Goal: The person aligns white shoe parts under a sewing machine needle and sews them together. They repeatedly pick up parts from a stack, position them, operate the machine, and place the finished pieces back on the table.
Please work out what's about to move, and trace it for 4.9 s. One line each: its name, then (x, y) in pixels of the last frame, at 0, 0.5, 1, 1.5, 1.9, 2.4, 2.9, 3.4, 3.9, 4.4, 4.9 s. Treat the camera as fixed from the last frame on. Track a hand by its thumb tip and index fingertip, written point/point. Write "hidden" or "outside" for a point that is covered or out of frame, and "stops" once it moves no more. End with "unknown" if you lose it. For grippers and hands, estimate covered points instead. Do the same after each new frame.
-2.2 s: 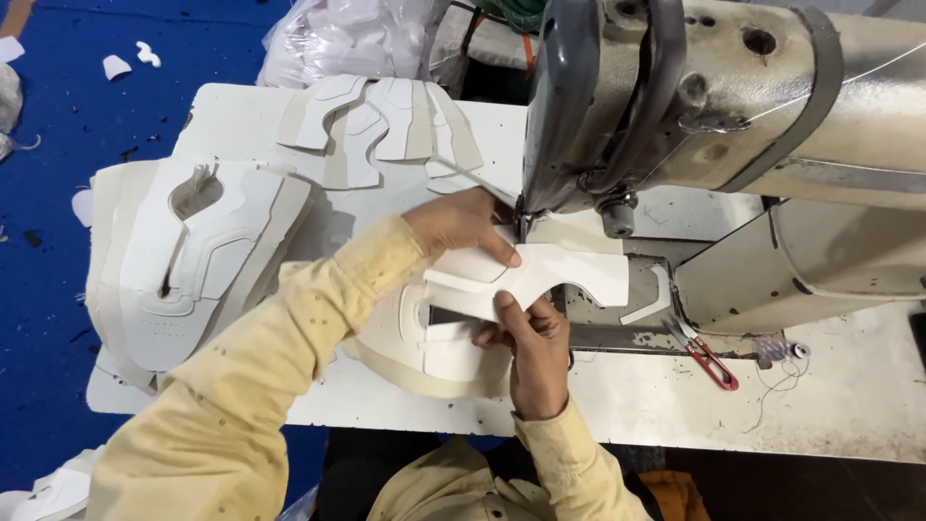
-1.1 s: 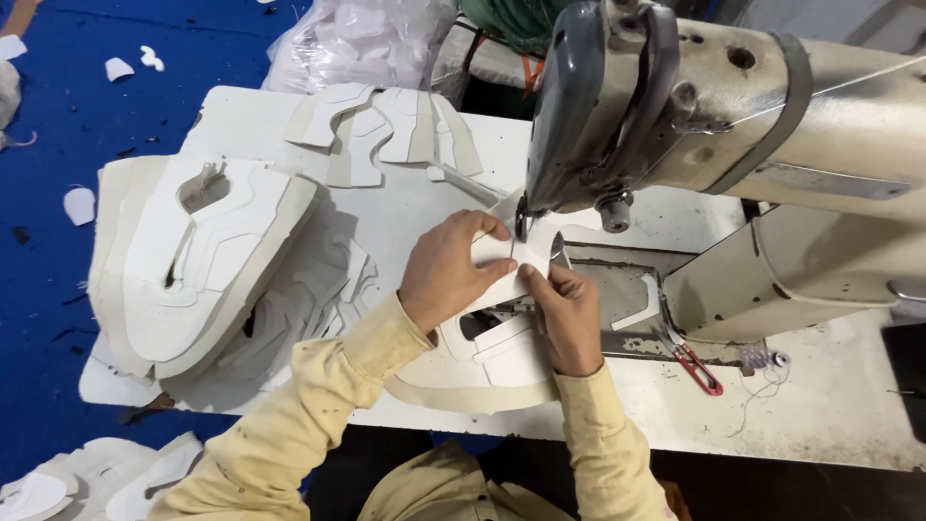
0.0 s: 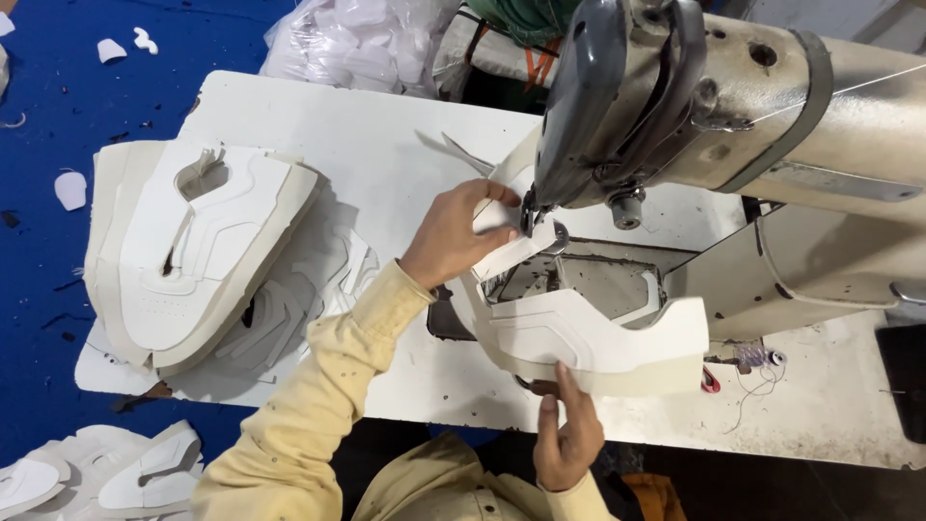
white shoe upper with beige edge: (543, 321) (573, 312) (563, 302) (563, 302) (563, 302) (563, 302) (554, 295) (552, 295) (553, 289) stops
white shoe upper with beige edge: (456, 152) (456, 152) (433, 246) (315, 233) (359, 205) (321, 98) hidden hidden hidden hidden hidden
black scissors: (527, 382) (517, 379) (509, 376) (473, 340) (471, 345) (497, 347) (500, 349) (506, 351) (517, 356) stops
left hand: (514, 230)/(508, 199) (495, 293)/(483, 251) (445, 230)/(462, 218) (410, 244)/(385, 237) (408, 245)/(380, 237) (386, 165)/(343, 101) (498, 238)/(492, 207) (521, 258)/(505, 229) (516, 249)/(501, 212) (521, 253)/(504, 208) (520, 272)/(504, 230)
right hand: (552, 395)/(565, 363) (634, 335)/(634, 305) (514, 391)/(522, 362) (468, 373)/(495, 344) (467, 381)/(489, 353) (493, 371)/(513, 335) (587, 343)/(616, 297) (584, 339)/(614, 294) (584, 329)/(616, 284) (592, 314)/(621, 263) (587, 318)/(614, 270)

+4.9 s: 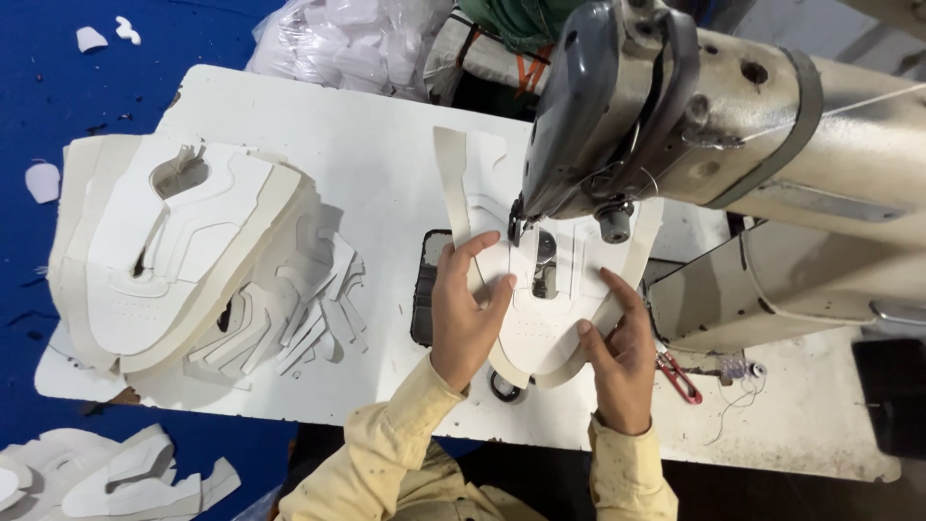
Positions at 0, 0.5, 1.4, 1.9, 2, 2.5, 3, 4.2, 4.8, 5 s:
white shoe upper with beige edge: (547, 289) (542, 279) (481, 246) (484, 242) (484, 242) (477, 292) (496, 283) (519, 269) (514, 263) (513, 255)
left hand: (513, 279)/(497, 236) (508, 258)/(488, 207) (507, 317)/(480, 258) (467, 306)/(473, 283) (453, 240)/(450, 224) (488, 319)/(483, 292) (494, 325)/(492, 290) (513, 241)/(510, 217) (503, 289)/(484, 244) (502, 274)/(489, 233)
right hand: (579, 326)/(606, 277) (578, 307)/(603, 258) (817, 323)/(901, 296) (803, 324)/(877, 293) (797, 326)/(874, 296) (697, 330)/(742, 298) (541, 339)/(534, 333) (547, 278)/(535, 276) (533, 274)/(595, 248) (527, 272)/(546, 227)

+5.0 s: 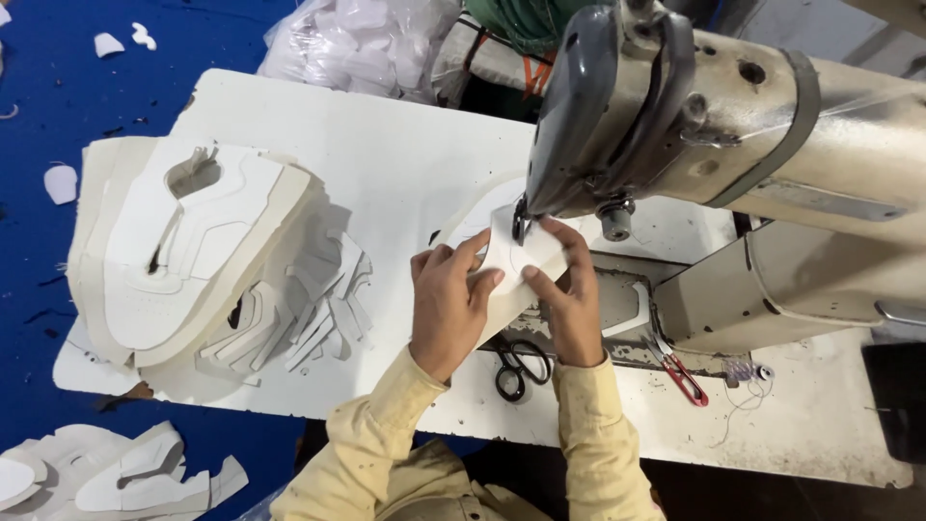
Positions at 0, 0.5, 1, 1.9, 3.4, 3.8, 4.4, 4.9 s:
white shoe upper with beige edge: (509, 253) (553, 244) (494, 220) (463, 220) stops
white shoe upper with beige edge: (178, 252) (178, 252) (217, 232) (321, 323) (490, 329) (488, 328) (493, 331) (494, 338)
left hand: (499, 272)/(487, 232) (494, 221)/(499, 201) (238, 226)/(160, 213) (260, 340)/(242, 296) (375, 337)/(376, 330) (474, 361)/(471, 342) (484, 356)/(479, 337) (436, 350)/(409, 325)
right hand: (524, 270)/(543, 227) (536, 265)/(563, 235) (574, 241)/(567, 222) (485, 408)/(463, 379) (496, 372)/(503, 343) (499, 366)/(503, 336) (494, 369)/(498, 333) (496, 397)/(508, 354)

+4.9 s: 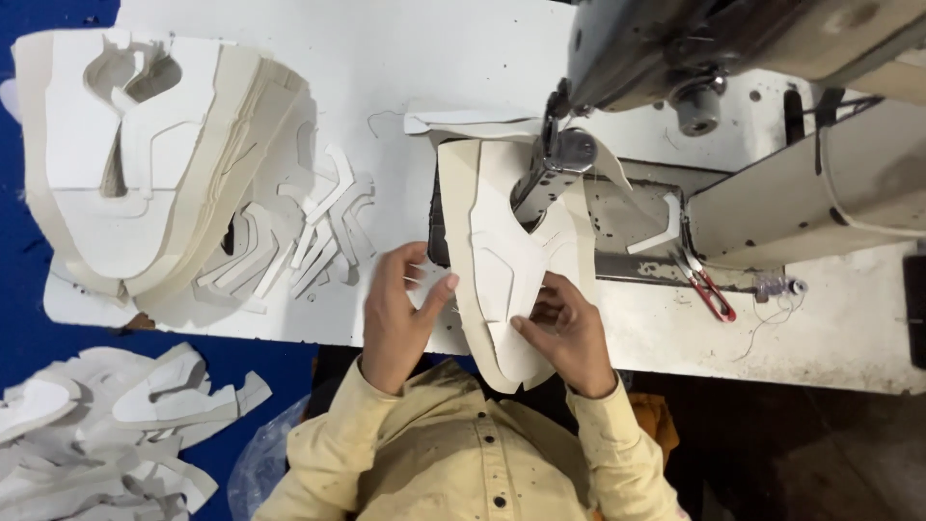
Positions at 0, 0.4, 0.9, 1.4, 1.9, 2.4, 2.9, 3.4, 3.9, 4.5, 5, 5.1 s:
white shoe upper with beige edge: (514, 260) (506, 259) (520, 248) (543, 247) (531, 272) (502, 227) (500, 201) (502, 211) (498, 228) (565, 248) (581, 211) (582, 214)
left hand: (452, 274)/(420, 247) (484, 258)/(486, 251) (486, 265)/(492, 251) (512, 265)/(515, 249) (539, 259)/(531, 245) (539, 184)/(553, 130) (532, 156)/(545, 119) (533, 175)/(515, 137) (533, 153)/(511, 111) (528, 147)/(507, 110) (542, 167)/(513, 136) (538, 167)/(508, 135)
right hand: (516, 323)/(530, 278) (509, 322)/(523, 277) (518, 321)/(539, 283) (515, 335)/(545, 300) (536, 299)/(524, 304) (528, 227)/(508, 234) (524, 190)/(510, 214) (543, 189)/(528, 202) (566, 177)/(537, 204) (611, 311)/(633, 266) (711, 223)/(701, 172) (710, 242)/(708, 186)

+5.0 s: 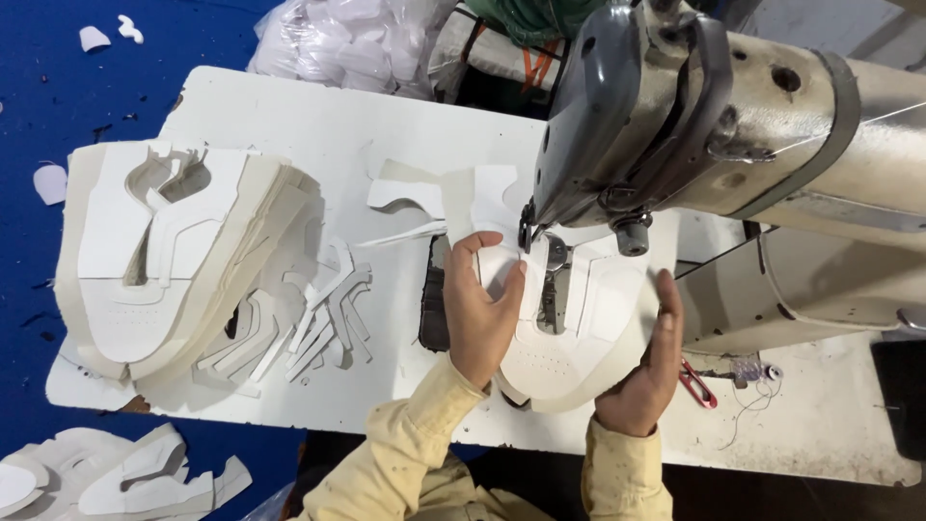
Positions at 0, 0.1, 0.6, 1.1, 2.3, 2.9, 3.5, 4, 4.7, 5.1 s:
white shoe upper with beige edge: (408, 200) (408, 200) (408, 221) (328, 248) hidden hidden hidden hidden hidden hidden
black scissors: (515, 401) (510, 400) (493, 396) (491, 376) hidden (507, 394) stops
left hand: (519, 269)/(495, 244) (516, 270)/(491, 244) (442, 183)/(402, 176) (395, 265)/(374, 249) (495, 260)/(464, 204) (519, 277)/(498, 246) (521, 263)/(502, 233) (520, 271)/(501, 233) (517, 278)/(500, 242) (523, 260)/(506, 222)
right hand: (663, 322)/(655, 276) (666, 338)/(662, 287) (505, 387)/(511, 357) (494, 397)/(491, 394) (627, 354)/(621, 307) (593, 359)/(623, 308) (605, 339)/(641, 278) (604, 336)/(643, 275) (616, 358)/(609, 337) (651, 353)/(659, 314)

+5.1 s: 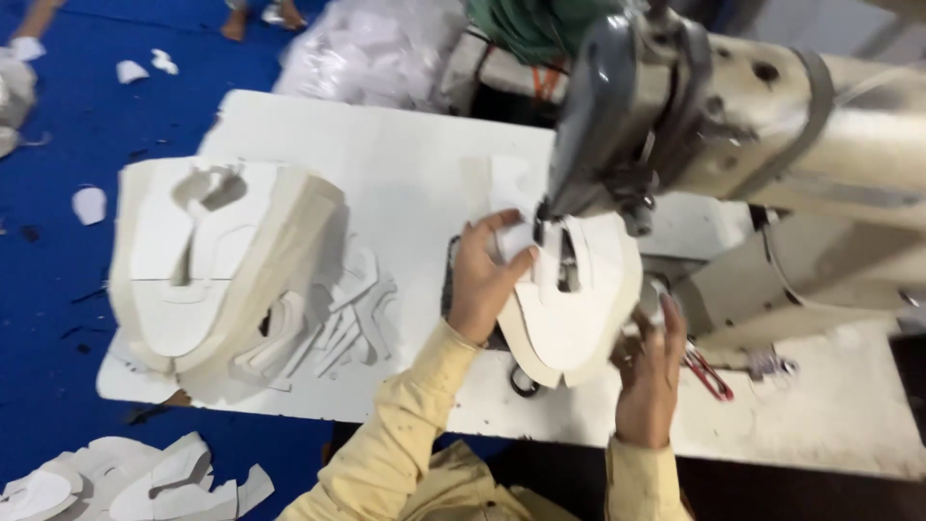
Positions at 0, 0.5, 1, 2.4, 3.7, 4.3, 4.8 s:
white shoe upper with beige edge: (567, 289) (562, 281) (560, 284) (506, 242) (500, 282) (522, 287) (519, 269)
left hand: (532, 253)/(515, 219) (528, 261)/(515, 226) (525, 258)/(510, 223) (517, 283)/(496, 240) (478, 300)/(467, 274) (529, 316)/(519, 281) (526, 275)/(520, 247)
right hand: (657, 337)/(663, 303) (597, 312)/(625, 267) (597, 312)/(632, 269) (848, 346)/(881, 342) (785, 324)/(841, 288) (571, 330)/(567, 319) (566, 297)/(563, 289)

